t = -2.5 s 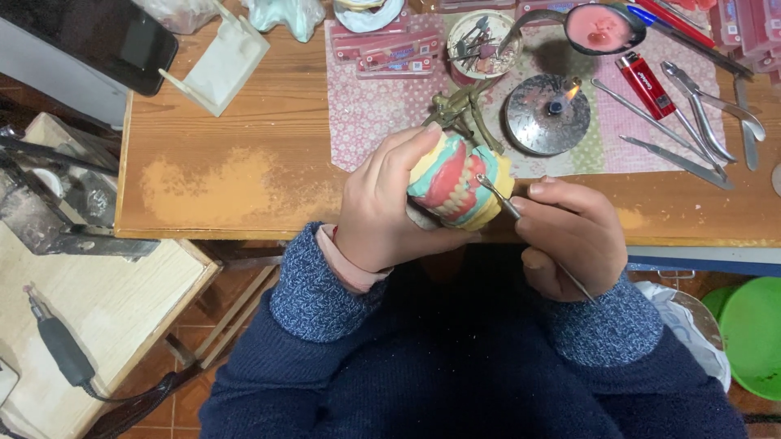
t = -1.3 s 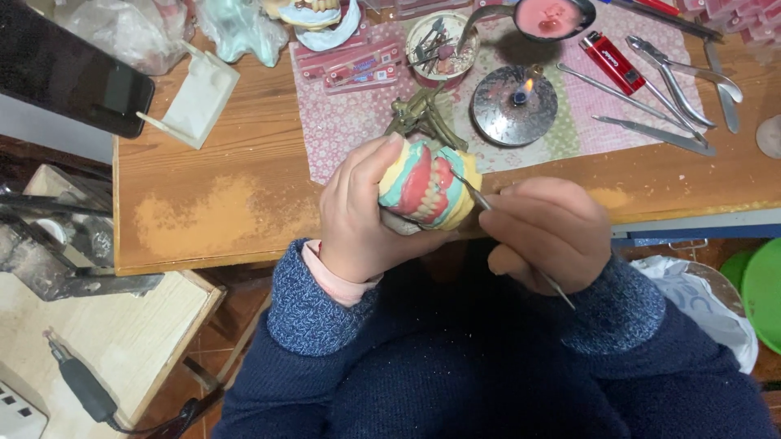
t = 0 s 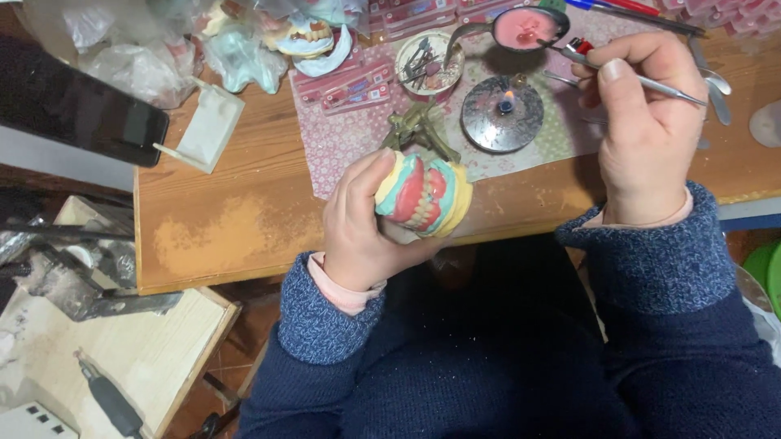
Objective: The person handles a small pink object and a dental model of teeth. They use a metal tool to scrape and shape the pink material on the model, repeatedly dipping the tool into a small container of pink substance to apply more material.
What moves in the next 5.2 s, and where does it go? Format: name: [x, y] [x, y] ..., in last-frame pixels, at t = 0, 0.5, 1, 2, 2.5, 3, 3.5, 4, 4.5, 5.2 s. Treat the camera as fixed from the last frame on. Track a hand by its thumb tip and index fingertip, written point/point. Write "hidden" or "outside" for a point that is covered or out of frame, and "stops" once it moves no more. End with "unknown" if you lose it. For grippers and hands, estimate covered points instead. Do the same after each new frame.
metal wax carving tool: [622, 73] [514, 163] [509, 199] [415, 138] [408, 131] [393, 136] [404, 134] [487, 82] [509, 75] [517, 140]
yellow lower dental model on brass frame: [444, 198] [448, 218] [445, 229] [400, 252] [414, 244] [400, 237] [406, 238] [443, 204] [450, 200] [453, 225]
pink upper denture model on brass hinge: [404, 189] [404, 205] [404, 212] [372, 235] [370, 234] [327, 228] [207, 193] [238, 161] [248, 162] [226, 163]
left hand: [443, 229]/[388, 155] [434, 248]/[389, 165] [429, 259]/[394, 178] [398, 290]/[360, 206] [400, 304]/[369, 180] [293, 277]/[353, 184] [107, 214]/[231, 170] [175, 136]/[236, 136] [204, 124]/[218, 128] [452, 273]/[409, 145]
right hand: [615, 61]/[603, 66] [469, 226]/[500, 186] [461, 249]/[495, 219] [406, 123]/[395, 126] [405, 118]/[393, 126] [389, 127]/[382, 134] [408, 124]/[404, 141] [496, 104]/[508, 111] [519, 102]/[532, 100] [518, 193]/[538, 175]

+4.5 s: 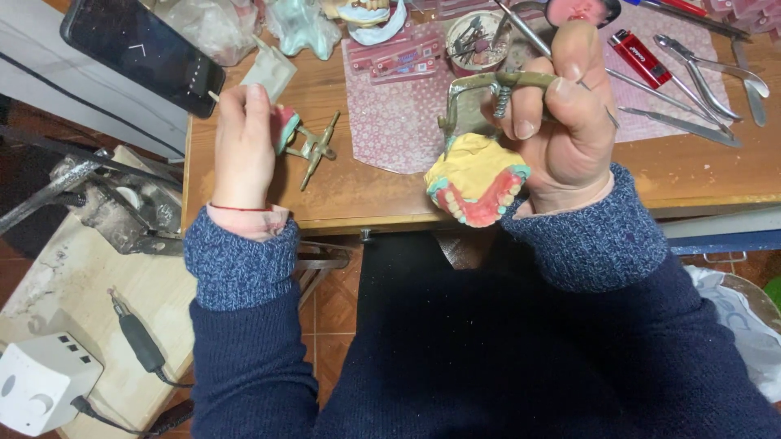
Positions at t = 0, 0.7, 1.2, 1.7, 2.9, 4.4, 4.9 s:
metal wax carving tool: [549, 55] [551, 111] [622, 100] [643, 83] [689, 35] [669, 50] [668, 51]
yellow lower dental model on brass frame: [476, 177] [476, 198] [472, 187] [452, 135] [440, 135] stops
pink upper denture model on brass hinge: [284, 129] [265, 124] stops
left hand: [250, 85]/[261, 94] [469, 250]/[441, 121] [472, 237]/[451, 134] [466, 192]/[413, 80] [458, 191]/[400, 81] [463, 189]/[413, 88] [461, 187]/[411, 92]
right hand: [556, 82]/[569, 83] [546, 163]/[568, 149] [617, 140]/[600, 91] [656, 71]/[637, 78] [711, 33]/[677, 43] [703, 38]/[659, 48] [706, 37]/[660, 49]

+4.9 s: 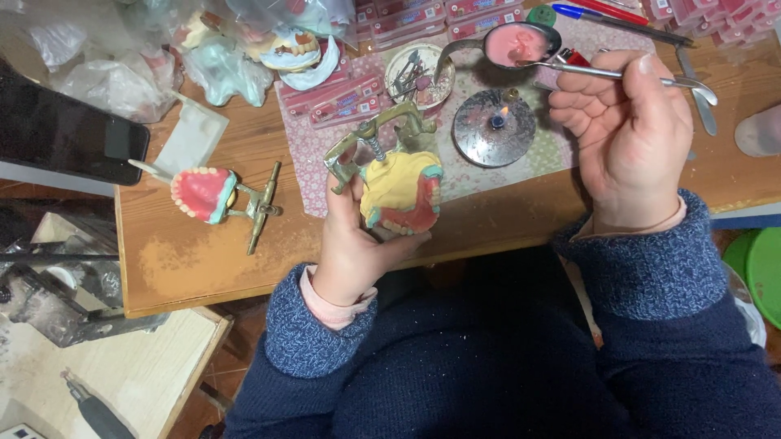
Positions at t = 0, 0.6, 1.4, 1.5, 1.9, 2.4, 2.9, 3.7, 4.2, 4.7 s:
metal wax carving tool: [615, 76] [584, 116] [526, 224] [528, 224] [513, 241] [515, 226] [527, 214] [619, 78] [618, 84] [586, 110]
left hand: [429, 235]/[362, 146] [427, 236]/[355, 144] [425, 254]/[368, 140] [421, 253]/[369, 144] [415, 256]/[372, 139] [413, 252]/[372, 139] [414, 253]/[371, 136] [419, 242]/[350, 132] [425, 241]/[354, 132] [434, 233]/[374, 151]
right hand: [649, 61]/[607, 75] [618, 102]/[580, 119] [539, 232]/[521, 217] [542, 235]/[524, 218] [513, 251]/[498, 230] [517, 236]/[495, 216] [541, 216]/[512, 203] [650, 67]/[609, 78] [647, 71]/[604, 85] [622, 96]/[584, 111]

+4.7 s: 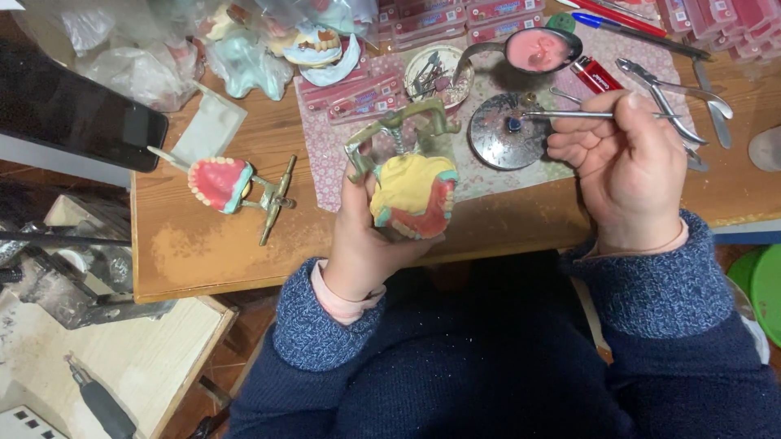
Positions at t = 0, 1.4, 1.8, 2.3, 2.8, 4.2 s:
metal wax carving tool: [598, 115] [538, 202] [538, 209] [532, 215] [550, 195] [583, 154]
yellow lower dental model on brass frame: [412, 191] [423, 199] [423, 198] [419, 199] [414, 193] [405, 89]
round metal alcohol burner: [509, 132] [509, 132] [509, 132] [509, 132] [509, 132] [526, 87]
left hand: [442, 231]/[386, 147] [437, 230]/[389, 150] [434, 229]/[389, 152] [440, 230]/[380, 153] [448, 229]/[370, 144] [437, 145]/[355, 28]
right hand: [635, 101]/[596, 115] [554, 203]/[529, 201] [545, 208]/[521, 206] [537, 220]/[516, 207] [568, 203]/[532, 191] [588, 121]/[567, 162]

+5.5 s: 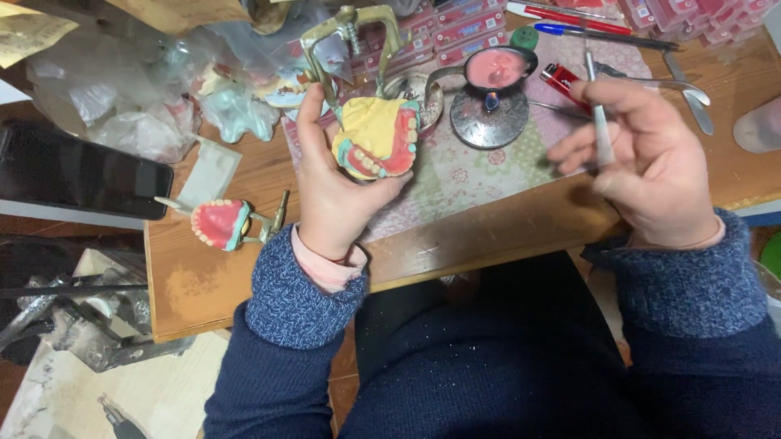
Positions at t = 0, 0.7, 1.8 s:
metal wax carving tool: [597, 104] [550, 159] [548, 165]
yellow lower dental model on brass frame: [375, 134] [369, 133] [358, 145]
left hand: [408, 169]/[318, 84] [404, 166]/[307, 90] [393, 165]/[308, 107]
right hand: [598, 155]/[590, 97] [492, 183]/[493, 178] [454, 170]/[457, 167]

